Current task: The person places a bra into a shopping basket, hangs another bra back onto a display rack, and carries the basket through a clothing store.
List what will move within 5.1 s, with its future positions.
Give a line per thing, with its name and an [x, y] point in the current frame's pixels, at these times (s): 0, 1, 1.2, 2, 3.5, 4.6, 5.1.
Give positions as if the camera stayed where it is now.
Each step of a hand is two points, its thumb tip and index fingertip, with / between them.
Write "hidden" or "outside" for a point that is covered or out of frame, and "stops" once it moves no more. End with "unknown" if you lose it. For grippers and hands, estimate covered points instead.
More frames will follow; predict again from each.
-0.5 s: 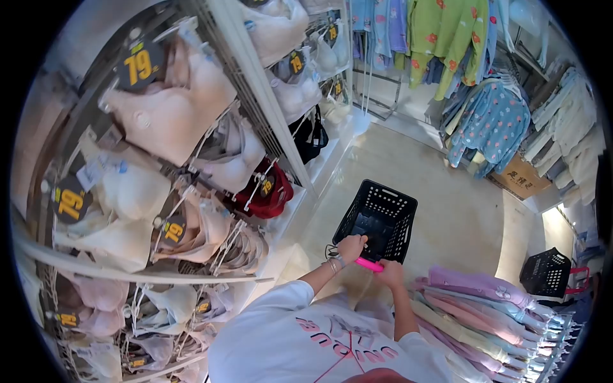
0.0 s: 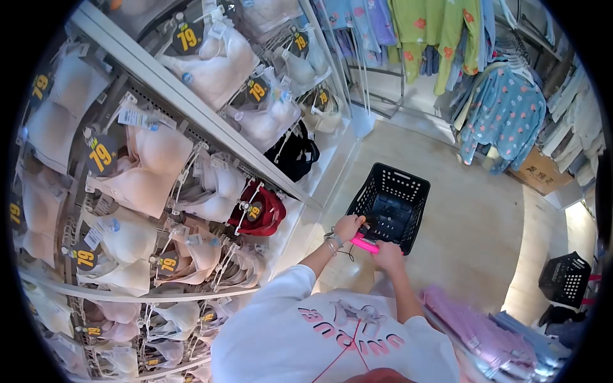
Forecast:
black shopping basket with pink handle: [388, 209] [388, 147] [387, 145] [390, 157] [357, 202] [309, 284] [288, 318]
left hand: [363, 218]/[357, 226] [386, 164]/[382, 174] [389, 166]/[386, 176] [417, 174]/[419, 184] [388, 158]/[384, 162] [319, 232]/[317, 239] [288, 275]/[289, 279]
right hand: [372, 252]/[376, 249] [400, 188]/[404, 186] [406, 187]/[408, 184] [427, 157]/[432, 158] [357, 153]/[358, 153] [289, 236]/[290, 233] [265, 284]/[266, 280]

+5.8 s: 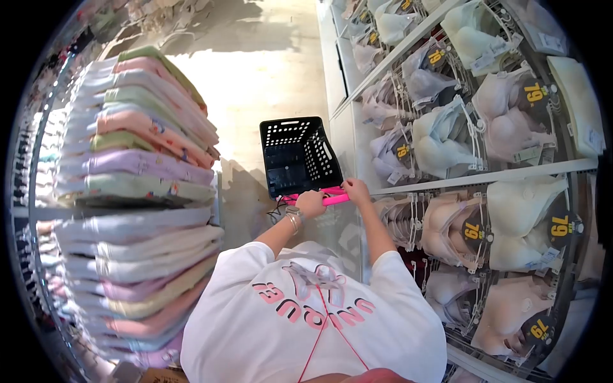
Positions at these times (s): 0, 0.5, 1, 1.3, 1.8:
black shopping basket with pink handle: [300, 158] [300, 116] [311, 71] [302, 53] [286, 33]
left hand: [324, 204]/[322, 199] [317, 158]/[317, 154] [313, 100]/[308, 96] [303, 76]/[300, 75] [290, 50]/[288, 50]
right hand: [345, 182]/[345, 184] [336, 142]/[336, 146] [323, 89]/[325, 94] [318, 67]/[319, 72] [308, 52]/[309, 54]

